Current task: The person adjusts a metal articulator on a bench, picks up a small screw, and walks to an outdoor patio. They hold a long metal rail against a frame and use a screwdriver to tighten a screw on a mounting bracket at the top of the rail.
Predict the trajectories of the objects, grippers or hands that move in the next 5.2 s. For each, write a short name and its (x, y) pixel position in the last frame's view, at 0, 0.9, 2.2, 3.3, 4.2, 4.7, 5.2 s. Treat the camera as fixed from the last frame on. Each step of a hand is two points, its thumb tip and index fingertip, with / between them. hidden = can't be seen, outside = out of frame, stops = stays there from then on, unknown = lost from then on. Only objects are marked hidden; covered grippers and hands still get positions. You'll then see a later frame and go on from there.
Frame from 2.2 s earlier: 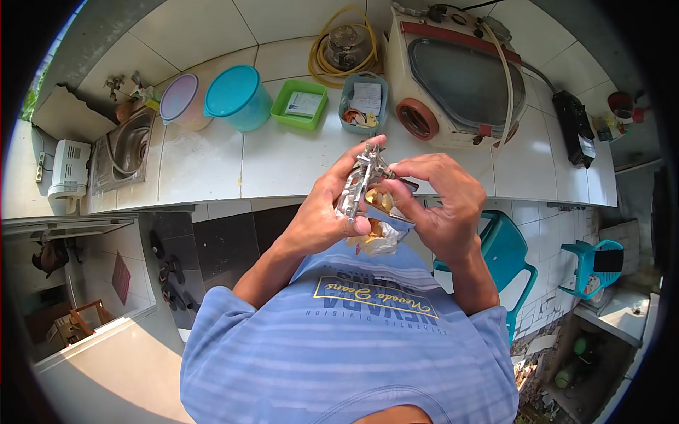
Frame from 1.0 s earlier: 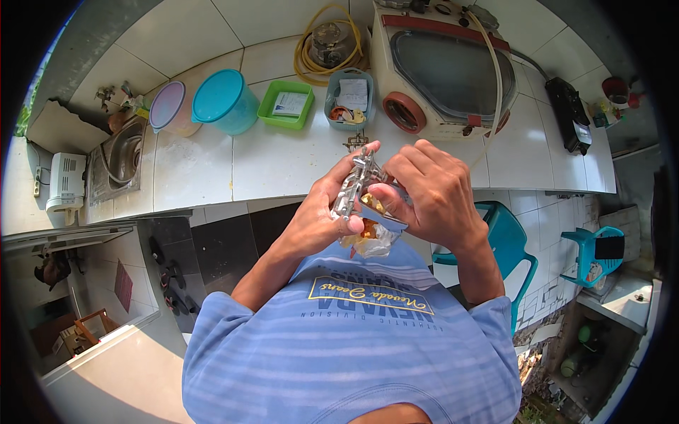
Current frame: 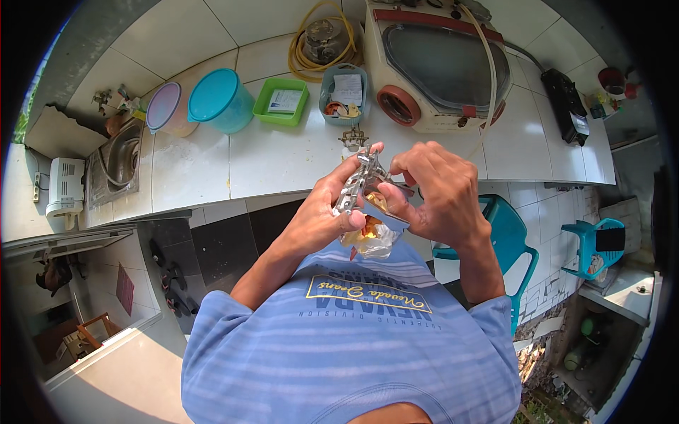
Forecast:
metal dental articulator with plaster cast: (361, 191) (361, 193) (366, 191) (375, 194) (379, 199) (376, 206) (377, 215)
small metal screw: hidden hidden hidden hidden hidden (395, 208) (398, 222)
left hand: (364, 216)/(374, 144) (372, 217)/(374, 151) (346, 210)/(374, 146) (351, 209)/(382, 157) (355, 250)/(381, 138) (351, 284)/(379, 127) (352, 294)/(378, 128)
right hand: (385, 184)/(398, 176) (381, 184)/(391, 173) (383, 176)/(390, 171) (389, 187)/(406, 175) (391, 196)/(405, 181) (391, 220)/(408, 200) (394, 230)/(410, 215)

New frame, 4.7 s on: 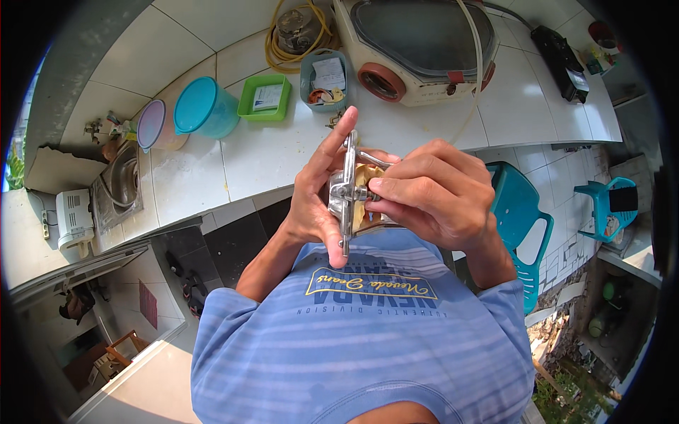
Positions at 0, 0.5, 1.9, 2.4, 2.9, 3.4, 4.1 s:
small metal screw: (370, 194) (374, 208) (376, 206) (379, 205) (382, 205) (376, 202) (368, 203)
left hand: (334, 278)/(349, 109) (340, 288)/(344, 111) (348, 289)/(355, 118) (351, 288)/(356, 119) (353, 289)/(358, 119) (351, 285)/(346, 122) (352, 281)/(342, 122)
right hand: (370, 207)/(382, 184) (373, 217)/(385, 199) (377, 222)/(386, 198) (377, 219)/(384, 190) (384, 214)/(388, 191) (372, 219)/(379, 192) (362, 218)/(370, 189)

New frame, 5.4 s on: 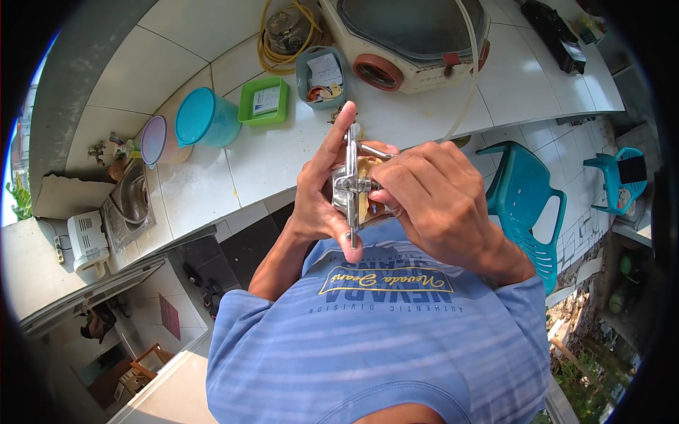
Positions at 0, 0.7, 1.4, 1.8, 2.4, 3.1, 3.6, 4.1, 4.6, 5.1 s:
metal dental articulator with plaster cast: (354, 185) (359, 188) (358, 196) (358, 194) (356, 192) (354, 188) (352, 183) (348, 181) (342, 167) (270, 156)
small metal screw: (373, 185) (379, 187) (382, 203) (381, 203) (377, 199) (376, 191) (374, 184) (370, 177) (384, 162) (392, 149)
left hand: (348, 276)/(343, 105) (354, 278)/(350, 108) (380, 250)/(336, 106) (382, 244)/(334, 106) (360, 278)/(342, 106) (355, 277)/(342, 104) (355, 273)/(339, 103) (360, 260)/(332, 102) (336, 234)/(317, 102) (289, 156)/(252, 135)
right hand: (378, 191)/(380, 172) (380, 200)/(383, 179) (381, 217)/(388, 195) (381, 214)/(385, 194) (377, 218)/(381, 189) (378, 208)/(379, 182) (372, 200)/(382, 174) (379, 186)/(375, 166) (389, 172)/(388, 150) (399, 155)/(401, 134)

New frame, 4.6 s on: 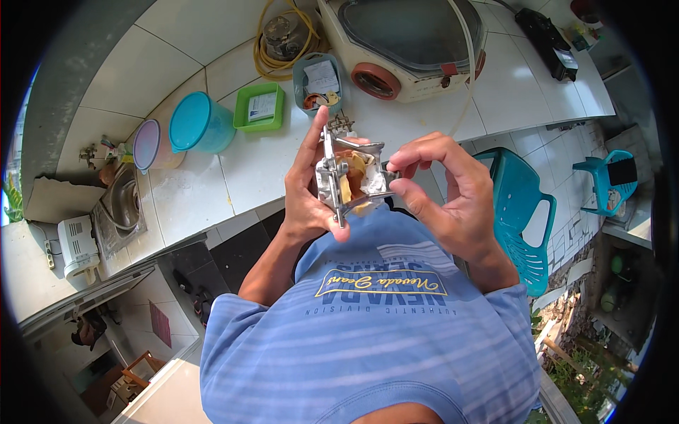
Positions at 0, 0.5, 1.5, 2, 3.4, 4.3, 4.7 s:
metal dental articulator with plaster cast: (348, 178) (267, 164) (267, 155) (263, 169) stops
small metal screw: (392, 175) (397, 161) (411, 141) (380, 148) hidden hidden hidden
left hand: (344, 245)/(320, 112) (286, 164)/(248, 142) (290, 154)/(248, 150) (295, 138)/(275, 122) (463, 276)/(469, 274) (549, 334)/(547, 333) (592, 300)/(591, 299)
right hand: (395, 185)/(397, 164) (405, 167)/(406, 146) (412, 151)/(404, 137) (382, 145)/(380, 138) (472, 288)/(474, 287) (550, 351)/(547, 350) (586, 320)/(585, 318)

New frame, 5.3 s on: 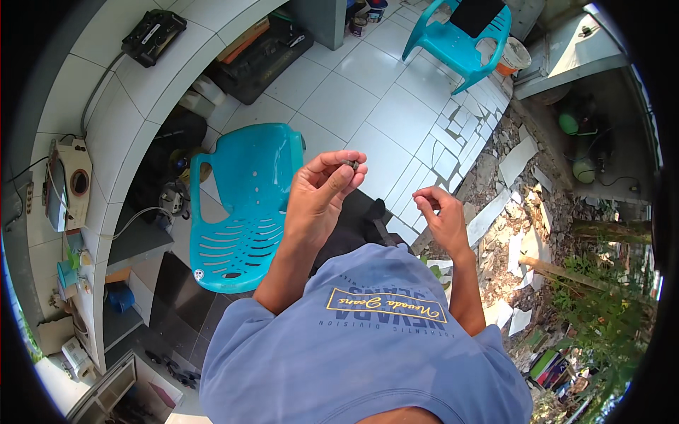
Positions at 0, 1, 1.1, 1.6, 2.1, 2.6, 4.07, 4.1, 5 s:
left hand: (347, 166)/(352, 154) outside outside outside outside outside outside outside outside
right hand: (419, 197)/(418, 196) (464, 37)/(463, 37) (465, 28)/(462, 25) outside unknown

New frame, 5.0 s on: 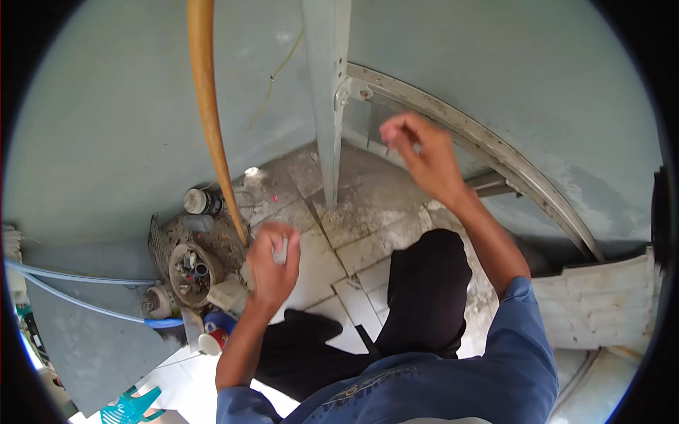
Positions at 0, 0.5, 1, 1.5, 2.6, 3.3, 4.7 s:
long metal rail with brackets: (328, 90) (318, 95) (350, 80) (378, 74) (454, 82) (337, 181) outside
left hand: (291, 239)/(279, 250) (316, 92)/(285, 96) (361, 115)/(335, 129) (306, 165)/(308, 171) (307, 184)/(303, 179) (232, 278)/(233, 275) (352, 148)/(325, 104)
right hand: (391, 138)/(388, 137) (357, 81)/(350, 66) (375, 63)/(367, 62) (389, 76)/(376, 72) (485, 49)/(472, 40) (322, 213)/(317, 207) (337, 93)/(370, 76)

